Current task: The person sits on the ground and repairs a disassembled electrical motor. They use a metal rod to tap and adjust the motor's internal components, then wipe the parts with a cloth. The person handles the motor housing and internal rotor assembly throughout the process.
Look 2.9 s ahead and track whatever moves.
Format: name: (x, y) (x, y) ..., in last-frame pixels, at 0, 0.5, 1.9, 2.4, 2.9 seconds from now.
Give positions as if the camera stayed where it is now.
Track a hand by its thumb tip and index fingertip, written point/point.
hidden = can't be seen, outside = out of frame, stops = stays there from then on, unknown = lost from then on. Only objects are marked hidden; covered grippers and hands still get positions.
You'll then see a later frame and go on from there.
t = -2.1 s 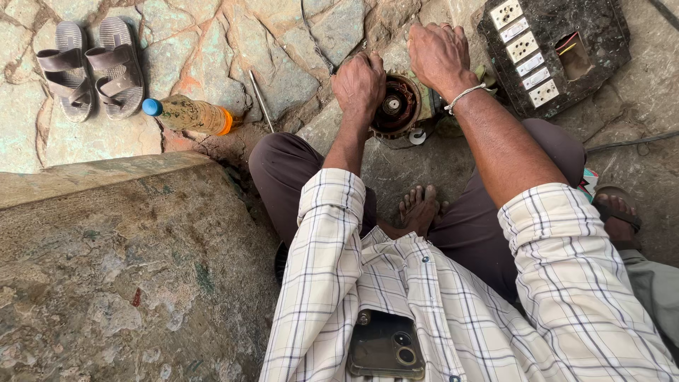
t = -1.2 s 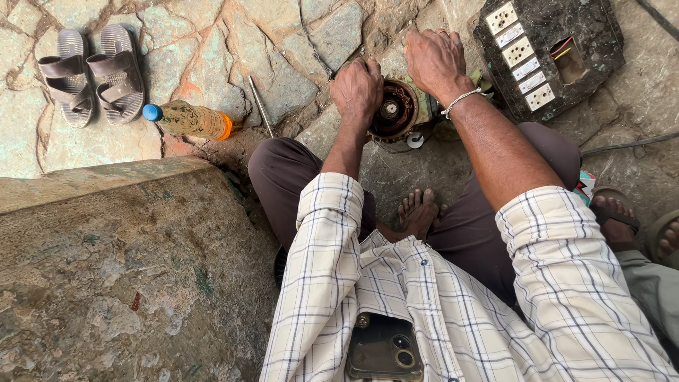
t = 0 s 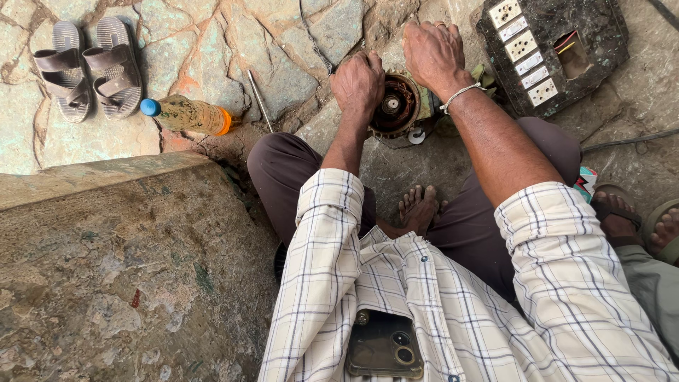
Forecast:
left hand: (373, 52)/(369, 72) (374, 50)/(370, 66) (321, 87)/(281, 50) stops
right hand: (407, 44)/(412, 38) (409, 42)/(413, 36) outside unknown

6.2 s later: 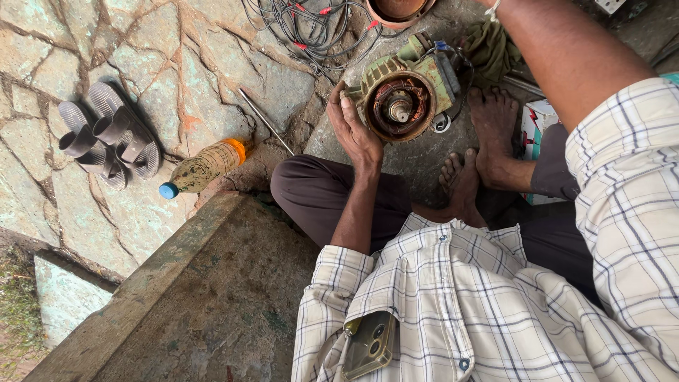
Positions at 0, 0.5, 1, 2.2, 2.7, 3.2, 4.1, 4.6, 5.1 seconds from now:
orange perforated fan cover: (400, 7) hidden hidden (287, 107) (254, 89) (247, 77) (261, 90) (215, 73) (220, 72)
left hand: (343, 103)/(343, 85) (347, 105)/(346, 84) (350, 106)/(348, 88) (289, 91)/(287, 73) (279, 106)/(253, 83) (277, 88)/(234, 80) (301, 92)/(239, 85) (261, 80)/(193, 75) (237, 63)/(190, 61)

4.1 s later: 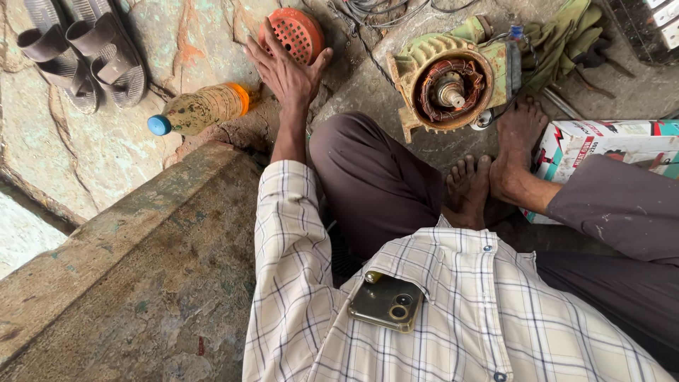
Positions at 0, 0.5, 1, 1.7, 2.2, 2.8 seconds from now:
orange perforated fan cover: (291, 38) outside (253, 2) (258, 57) stops
round green motor end plate: hidden hidden (308, 39) (324, 71) (324, 57) (324, 101)
left hand: (329, 55)/(264, 26) (297, 26)/outside outside (332, 70)/(309, 25) (334, 65)/(308, 22) (316, 68)/(308, 48)
right hand: (507, 128)/(511, 117) (507, 126)/(511, 117) (502, 126)/(509, 113) outside outside (639, 23)/outside

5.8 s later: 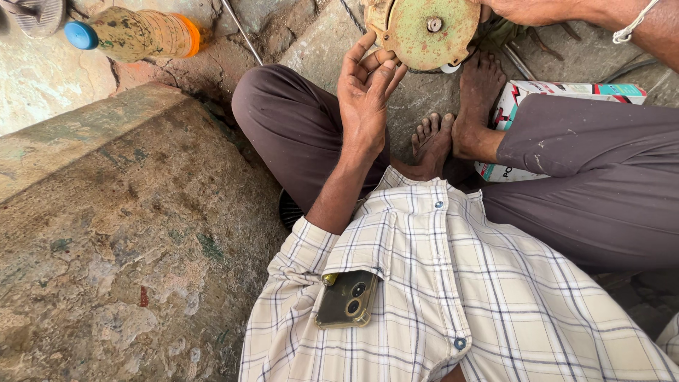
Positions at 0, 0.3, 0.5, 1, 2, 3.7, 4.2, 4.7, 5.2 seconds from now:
green electric motor: (419, 27) (416, 30) (418, 32) (424, 32) (427, 29) (436, 33) (429, 34) (414, 36) (408, 43)
round green motor end plate: (433, 27) (435, 29) (434, 32) (436, 36) (433, 37) (432, 45) (417, 50) (415, 48) (411, 51)
left hand: (389, 66)/(373, 39) (389, 65)/(373, 39) (388, 65)/(376, 41) (388, 64)/(379, 43) (389, 65)/(379, 43) (427, 96)/(403, 47) (433, 89)/(418, 47) (443, 90)/(416, 45) (439, 89)/(414, 41)

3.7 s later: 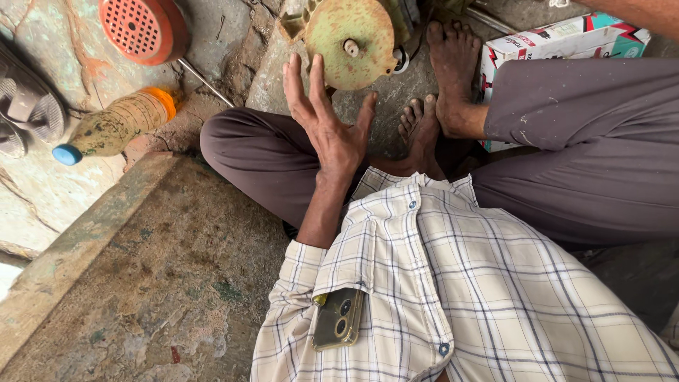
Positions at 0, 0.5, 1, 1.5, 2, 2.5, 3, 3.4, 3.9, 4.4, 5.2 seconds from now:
green electric motor: (350, 32) (343, 36) (327, 45) (332, 48) (375, 43) (366, 21) (351, 20) (341, 36) (350, 40) (360, 31) (360, 1)
round green motor end plate: (351, 45) (340, 54) (335, 54) (339, 54) (372, 41) (356, 23) (337, 27) (335, 36) (339, 46) (343, 37) (334, 7)
left hand: (371, 91)/(316, 63) (377, 81)/(333, 56) (387, 79)/(325, 57) (380, 81)/(322, 55) (384, 44)/(341, 0) (374, 25)/outside (360, 46)/outside (356, 56)/(302, 0) (368, 66)/(316, 10) (364, 66)/(319, 3) (369, 22)/outside

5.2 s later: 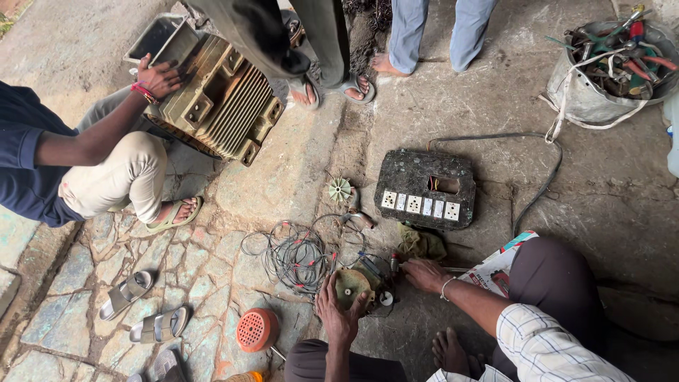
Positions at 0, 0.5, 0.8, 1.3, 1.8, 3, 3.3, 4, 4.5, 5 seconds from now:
round green motor end plate: (349, 290) (351, 289) (353, 288) (355, 288) (357, 280) (351, 281) (351, 283) (350, 284) (357, 281) (358, 278)
hammer with metal rod handle: hidden (416, 274) (431, 254) (410, 235) (390, 237) (390, 257) (371, 277) (356, 283) (362, 278) (370, 276)
left hand: (368, 292)/(335, 272) (368, 295)/(336, 273) (370, 293)/(338, 271) (372, 292)/(339, 271) (374, 286)/(340, 267) (360, 283)/(328, 280) (358, 281)/(325, 280) (358, 282)/(318, 289) (356, 284)/(321, 291) (337, 293)/(320, 286)
right hand: (403, 273)/(399, 260) (437, 271)/(425, 260) (435, 255)/(422, 240) (418, 244)/(424, 239) (407, 257)/(414, 262) (392, 272)/(389, 253) (379, 281)/(372, 266) (369, 295)/(360, 277) (375, 291)/(366, 270) (387, 289)/(383, 273)

